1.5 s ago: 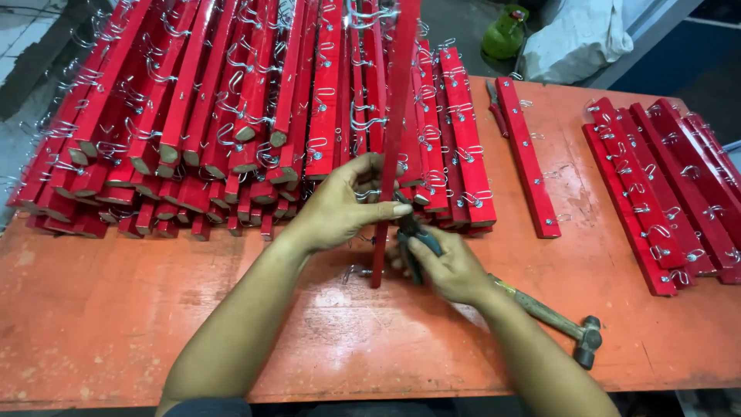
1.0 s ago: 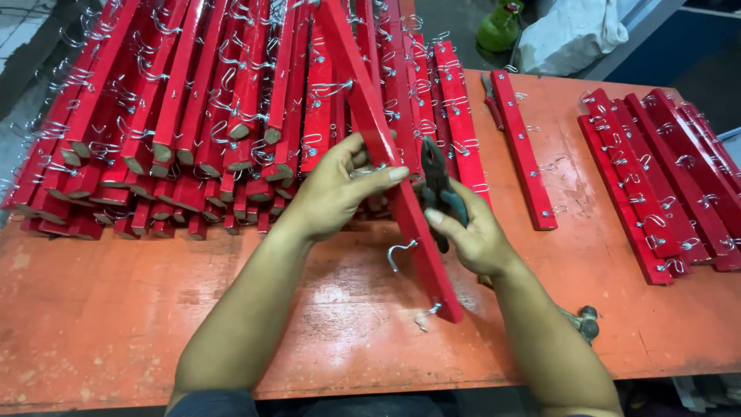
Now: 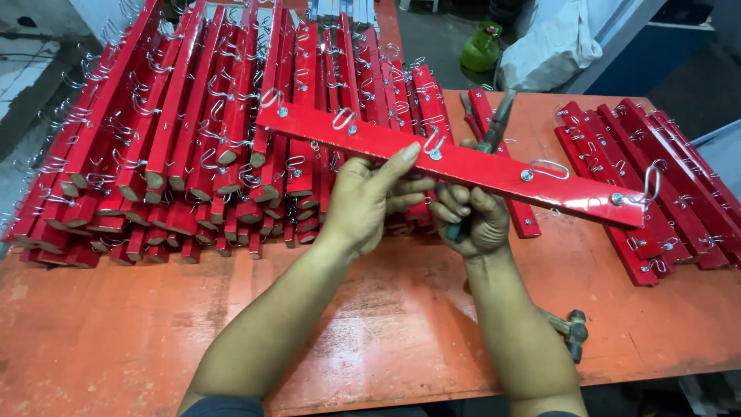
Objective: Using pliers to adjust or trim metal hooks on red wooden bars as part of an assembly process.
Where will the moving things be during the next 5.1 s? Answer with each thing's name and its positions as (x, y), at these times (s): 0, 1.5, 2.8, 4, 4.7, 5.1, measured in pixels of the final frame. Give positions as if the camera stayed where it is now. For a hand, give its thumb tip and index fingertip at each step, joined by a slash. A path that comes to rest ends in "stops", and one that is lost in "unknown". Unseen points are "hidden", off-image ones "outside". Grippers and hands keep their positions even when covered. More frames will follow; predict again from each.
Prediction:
pliers with dark teal handles: (484, 160) (421, 182) (401, 224) (443, 224) (399, 263) (435, 216)
red wooden bar with metal hooks: (449, 163) (397, 197) (378, 247) (375, 255) (369, 256) (376, 255)
left hand: (419, 149)/(418, 152) (377, 171)/(376, 137) (398, 170)/(405, 140) (400, 180)/(393, 170) (389, 170)/(391, 166) (378, 156)/(367, 114)
right hand: (475, 192)/(470, 178) (390, 194)/(402, 200) (378, 231)/(383, 239) (448, 225)/(454, 245) (413, 243)/(381, 280) (432, 214)/(413, 215)

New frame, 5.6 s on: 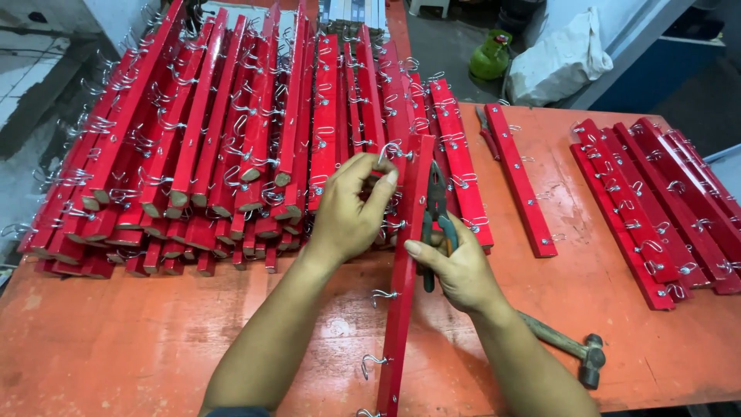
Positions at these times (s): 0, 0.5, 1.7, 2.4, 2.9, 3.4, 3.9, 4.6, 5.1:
pliers with dark teal handles: (437, 220) (437, 223) (454, 223) (475, 207) (475, 203) (419, 243) (413, 296) (529, 249) (539, 160)
red wooden bar with metal hooks: (403, 281) (405, 283) (392, 295) (397, 299) (395, 299) (391, 299) (382, 287) (484, 221) (510, 171)
left hand: (395, 174)/(398, 173) (370, 147)/(364, 160) (410, 121)/(416, 149) (423, 141)/(421, 159) (423, 142)/(423, 158) (418, 136)/(421, 155) (352, 89)/(400, 128) (453, 75)/(464, 63) (501, 154)/(499, 132)
right hand: (401, 241)/(410, 218) (401, 244)/(408, 217) (449, 240)/(439, 239) (482, 210)/(470, 228) (478, 200)/(485, 224) (429, 227)/(401, 262) (384, 340)/(400, 313) (500, 271)/(517, 274) (519, 187)/(534, 180)

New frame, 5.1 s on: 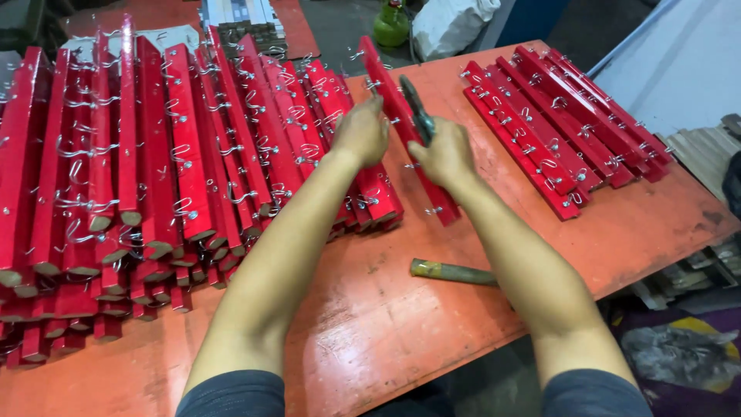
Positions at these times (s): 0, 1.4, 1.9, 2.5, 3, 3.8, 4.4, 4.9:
pliers with dark teal handles: (420, 117) (532, 122) (570, 148) (578, 139) (581, 126) (595, 146) (575, 143) (576, 166)
red wooden bar with metal hooks: (409, 133) (424, 129) stops
left hand: (387, 121)/(381, 100) (471, 143)/(461, 132) (542, 160)/(535, 144) (555, 159)/(543, 142) (557, 134)/(519, 134) (565, 142)/(533, 141) (548, 141)/(520, 137) (543, 154)/(510, 144)
right hand: (410, 148)/(423, 137) (526, 149)/(540, 136) (563, 178)/(581, 164) (572, 167)/(585, 157) (576, 159)/(588, 145) (576, 173)/(590, 163) (556, 172)/(572, 162) (545, 183)/(558, 181)

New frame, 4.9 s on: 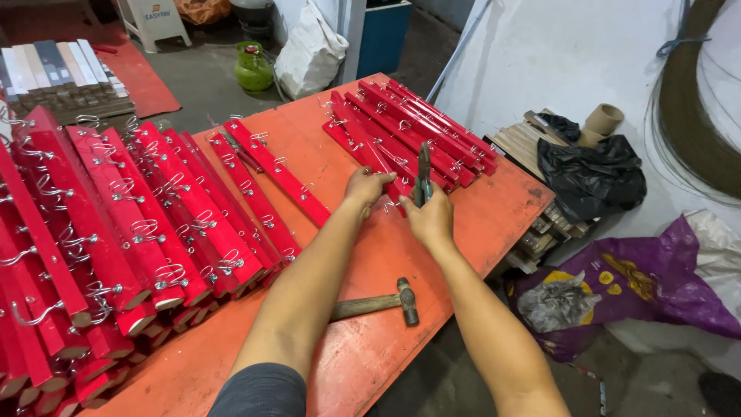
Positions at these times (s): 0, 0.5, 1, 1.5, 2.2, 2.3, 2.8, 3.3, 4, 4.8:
pliers with dark teal handles: (423, 180) (406, 169) (275, 149) (129, 246) (107, 322) (103, 336) (111, 364) (113, 375) (112, 347) (93, 404)
red wooden bar with metal hooks: (370, 151) (362, 142) (260, 171) (128, 264) (81, 365) (77, 378) (73, 414) outside (70, 394) outside
left hand: (397, 174)/(370, 169) (394, 193)/(369, 166) (273, 295)/(260, 230) outside outside outside outside outside outside outside
right hand: (403, 199)/(413, 195) (381, 170)/(386, 178) (235, 156)/(250, 159) (84, 310)/(110, 276) (87, 401)/(99, 350) outside/(89, 371) outside/(92, 398) outside/(100, 414) outside/(99, 391) outside

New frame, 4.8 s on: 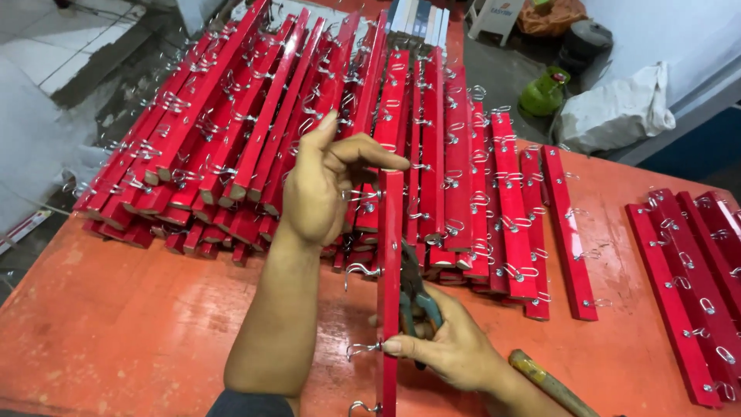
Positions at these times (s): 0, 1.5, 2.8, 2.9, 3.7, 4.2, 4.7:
pliers with dark teal handles: (413, 297) (488, 248) (505, 271) (507, 271) (450, 273) (433, 265) (424, 261)
red wooden bar with metal hooks: (390, 310) (420, 334) (452, 348) (453, 349) (419, 339) (407, 327) (407, 316)
left hand: (327, 118)/(400, 163) (433, 162)/(445, 204) (481, 197)/(473, 235) (484, 201)/(477, 238) (418, 170)/(428, 210) (382, 138)/(415, 180) (360, 125)/(421, 174)
right hand: (383, 345)/(383, 303) (509, 254)/(475, 251) (526, 282)/(490, 271) (527, 282)/(494, 276) (470, 261)/(447, 296) (434, 268)/(415, 280) (410, 308)/(406, 262)

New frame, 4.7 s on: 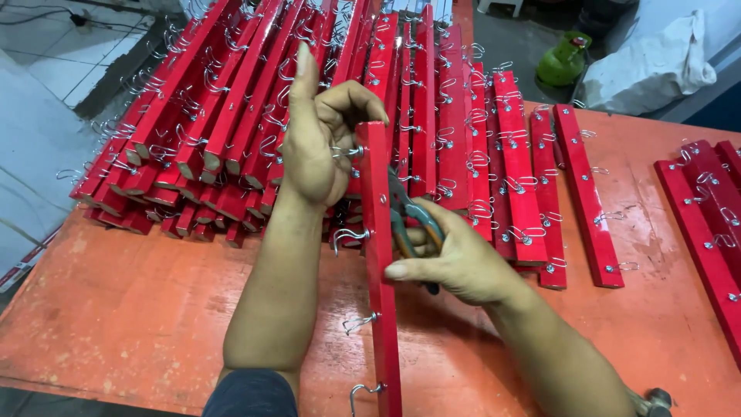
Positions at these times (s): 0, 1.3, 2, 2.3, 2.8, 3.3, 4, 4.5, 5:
pliers with dark teal handles: (405, 222) (465, 178) (495, 218) (485, 222) (485, 212) (452, 244) (435, 241) (529, 183) (496, 199)
red wooden bar with metal hooks: (381, 278) (418, 233) (398, 241) (395, 242) (396, 239) (397, 235) (407, 220) (499, 162) (476, 161)
left hand: (300, 61)/(382, 117) (389, 131)/(437, 112) (413, 170)/(441, 100) (411, 177)/(447, 102) (411, 164)/(443, 101) (409, 153)/(433, 100) (382, 99)/(415, 88) (458, 202)/(467, 154) (427, 164)/(447, 112)
right hand: (389, 272)/(388, 226) (423, 235)/(444, 185) (508, 227)/(488, 238) (507, 232)/(486, 238) (491, 213)/(486, 232) (467, 220)/(465, 281) (405, 280)/(425, 255) (488, 197)/(493, 168) (446, 219)/(469, 193)

